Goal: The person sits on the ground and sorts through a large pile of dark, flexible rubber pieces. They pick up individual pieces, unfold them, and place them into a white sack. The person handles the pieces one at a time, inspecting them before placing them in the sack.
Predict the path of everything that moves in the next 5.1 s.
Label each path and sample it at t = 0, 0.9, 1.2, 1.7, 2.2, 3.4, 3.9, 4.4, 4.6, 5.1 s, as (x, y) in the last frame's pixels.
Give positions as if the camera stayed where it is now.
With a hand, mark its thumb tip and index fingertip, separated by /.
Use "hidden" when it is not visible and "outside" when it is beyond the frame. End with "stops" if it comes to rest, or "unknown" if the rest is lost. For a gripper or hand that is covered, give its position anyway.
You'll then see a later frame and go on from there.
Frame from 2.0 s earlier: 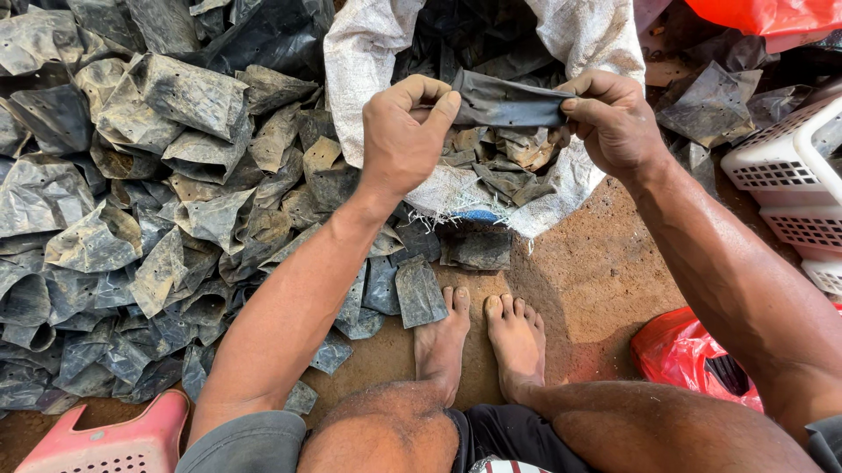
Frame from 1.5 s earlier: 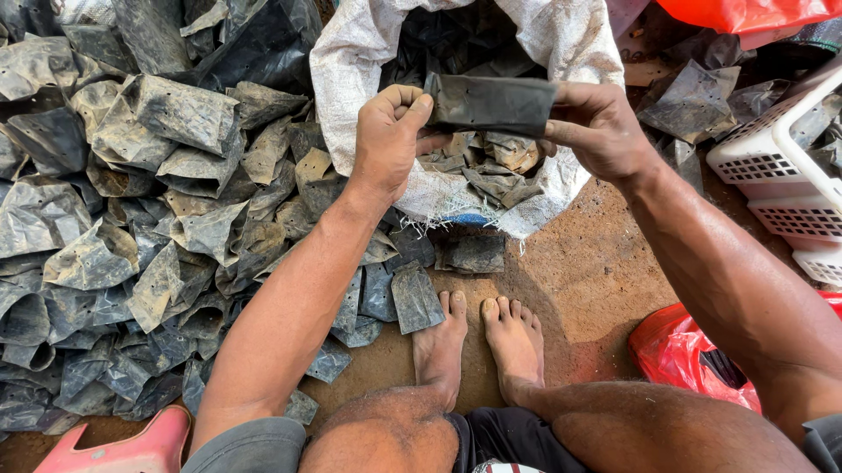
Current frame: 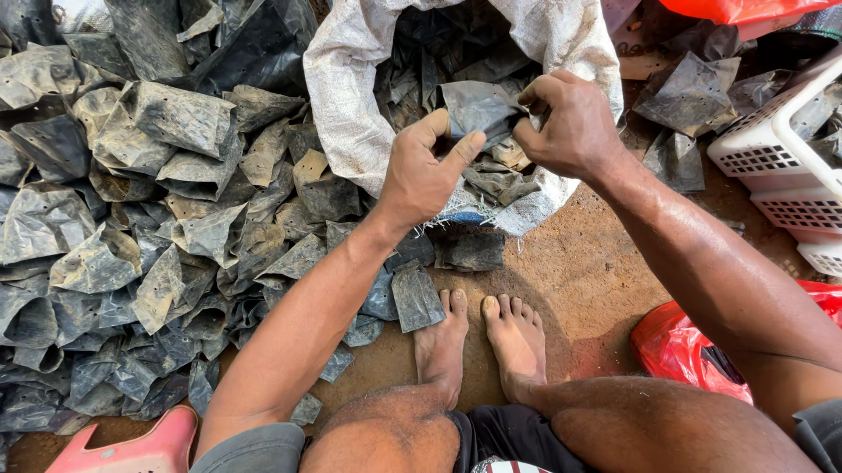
dusty dark plastic pouch: (479, 109) (508, 103) (523, 124) (504, 142) (277, 277) hidden hidden hidden hidden hidden
white woven sack: (460, 100) (460, 100) (460, 100) (460, 100) (460, 100) (445, 25) (439, 15) (446, 17) (453, 56) (473, 82)
crumpled black plastic pouch: hidden hidden hidden hidden hidden hidden hidden hidden (526, 130) (544, 152)
left hand: (481, 139)/(474, 144) (493, 155)/(495, 146) (491, 138)/(512, 105) (472, 127)/(474, 95) (327, 181)/(296, 153) (302, 18)/outside (328, 63)/(320, 16) (423, 75)/(418, 9) (474, 178)/(478, 149) (466, 203)/(460, 189)
right hand: (529, 114)/(532, 112) (542, 91)/(516, 72) (529, 107)/(511, 128) (507, 126)/(479, 114) (535, 87)/(515, 67) unknown

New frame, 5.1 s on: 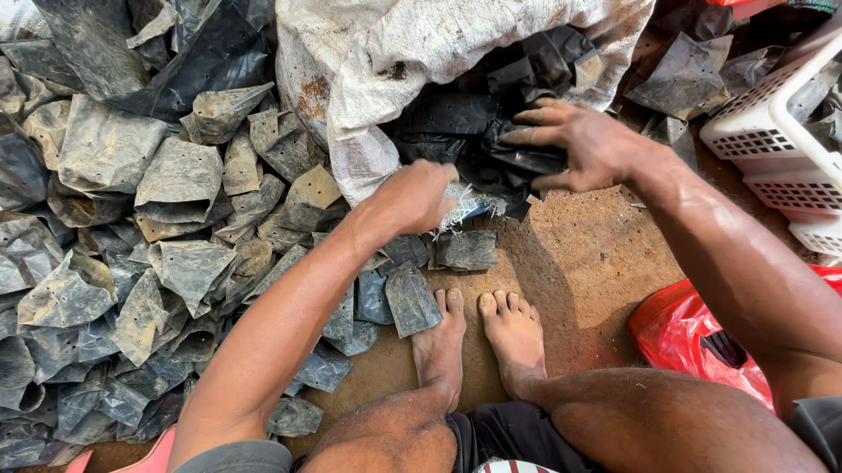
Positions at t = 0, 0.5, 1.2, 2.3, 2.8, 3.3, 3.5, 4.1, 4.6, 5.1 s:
crumpled black plastic pouch: (526, 147) (581, 114) (553, 128) (568, 126) (570, 149) (540, 116) (545, 115) (532, 175) (518, 113) (528, 123)
left hand: (448, 205)/(442, 190) (520, 154)/(491, 112) (525, 166)/(518, 129) (510, 135)/(505, 129) (516, 147)/(517, 141) (490, 140)/(492, 134) (489, 153)/(487, 117) (538, 166)/(524, 165) (507, 127)/(514, 117) (524, 190)/(536, 166)
right hand: (543, 186)/(507, 132) (606, 108)/(598, 98) (590, 113)/(590, 105) (615, 146)/(594, 147) (589, 186)/(574, 167) (614, 156)/(582, 142) (610, 154)/(594, 157) (602, 131)/(585, 94) (580, 126)/(592, 120) (603, 121)/(607, 75)

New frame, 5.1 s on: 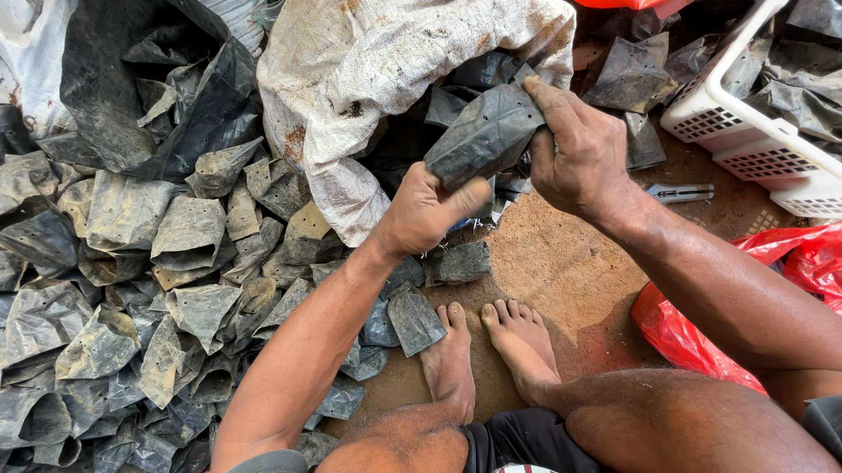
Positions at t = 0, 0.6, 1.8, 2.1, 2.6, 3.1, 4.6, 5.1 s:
crumpled black plastic pouch: (484, 134) (471, 146) (347, 169) (306, 201) (236, 256) stops
dark grey plastic pouch: (468, 192) (468, 192) (468, 192) (444, 187) (449, 163) (424, 158) (421, 169) (422, 178)
left hand: (482, 193)/(493, 170) (484, 226)/(462, 213) (279, 181)/(278, 172) (227, 178)/(208, 151) (427, 162)/(412, 145) (402, 165)/(386, 166) (416, 179)/(408, 176) (431, 188)/(438, 193)
right hand: (545, 121)/(537, 80) (556, 109)/(517, 88) (510, 141)/(489, 132) (474, 175)/(469, 173) (486, 121)/(476, 136) (484, 144)/(479, 142) (483, 152)/(486, 139) (479, 153)/(481, 144)

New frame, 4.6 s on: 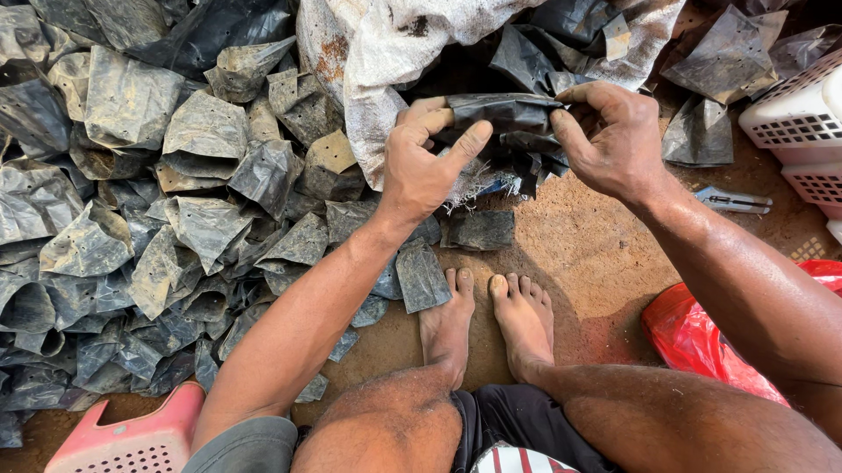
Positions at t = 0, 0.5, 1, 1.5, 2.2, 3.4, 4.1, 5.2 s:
dark grey plastic pouch: (504, 118) (500, 128) (511, 135) (511, 141) (507, 140) (556, 138) (550, 92) hidden
left hand: (485, 129)/(473, 124) (496, 144)/(497, 151) (513, 176)/(519, 158) (497, 160)/(496, 178) (509, 199)/(519, 152) (538, 173)/(542, 122) (514, 109)/(504, 85) (532, 102)/(529, 79)
right hand: (559, 115)/(566, 101) (555, 115)/(559, 105) (563, 106)/(552, 88) (567, 104)/(558, 69) (569, 90)/(557, 93) (570, 109)/(568, 98) (588, 103)/(588, 102) unknown

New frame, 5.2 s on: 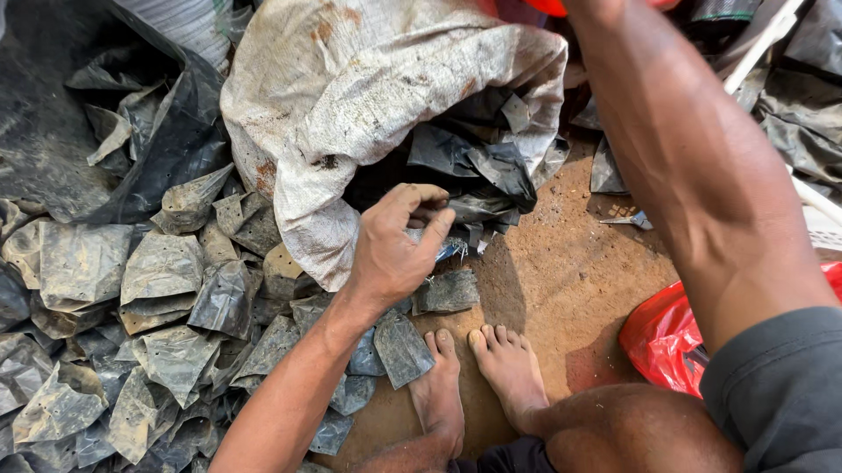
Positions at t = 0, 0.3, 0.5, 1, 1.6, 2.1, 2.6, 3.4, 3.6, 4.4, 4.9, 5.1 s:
black perforated plastic pouch: (505, 171) (505, 171) (505, 171) (475, 225) (429, 229) (430, 234) (451, 192) (438, 225) (441, 220) (431, 221) (441, 225) (449, 232)
left hand: (450, 216)/(443, 196) (445, 233)/(439, 208) (447, 234)/(438, 211) (431, 227)/(423, 218) (396, 227)/(402, 230) (399, 245)/(402, 246) (390, 246)/(398, 247) (373, 224)/(373, 218) (382, 236)/(367, 234) (421, 255)/(406, 261) (425, 279)/(425, 251) (403, 251)/(417, 254)

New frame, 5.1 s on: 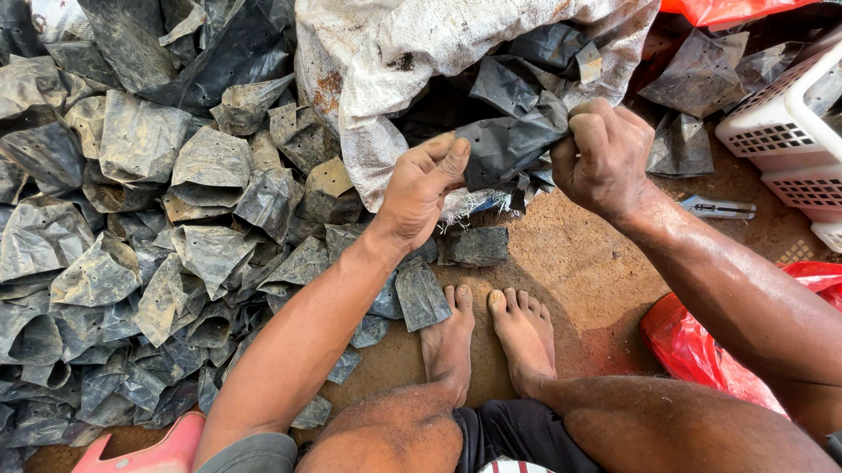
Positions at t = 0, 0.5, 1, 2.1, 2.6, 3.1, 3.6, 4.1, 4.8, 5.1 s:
black perforated plastic pouch: (510, 143) (514, 126) (545, 150) hidden hidden hidden hidden hidden hidden hidden
wrinkled grey-black plastic pouch: (503, 84) (503, 84) (503, 84) (503, 84) (503, 84) (518, 90) (531, 149) (494, 141) (506, 132) (510, 146)
left hand: (464, 150)/(475, 159) (498, 188)/(480, 186) (518, 198)/(513, 188) (500, 187)/(498, 174) (486, 183)/(482, 167) (476, 169)/(467, 143) (485, 139)/(475, 124) (454, 133)/(444, 136) (484, 170)/(460, 124) (477, 168)/(462, 157)
right hand: (569, 125)/(579, 135) (575, 103)/(563, 84) (568, 122)/(566, 121) (720, 5)/outside outside (555, 120)/(557, 97) (580, 156)/(556, 165) (537, 157)/(543, 125) (564, 126)/(566, 134) (567, 139)/(570, 146)

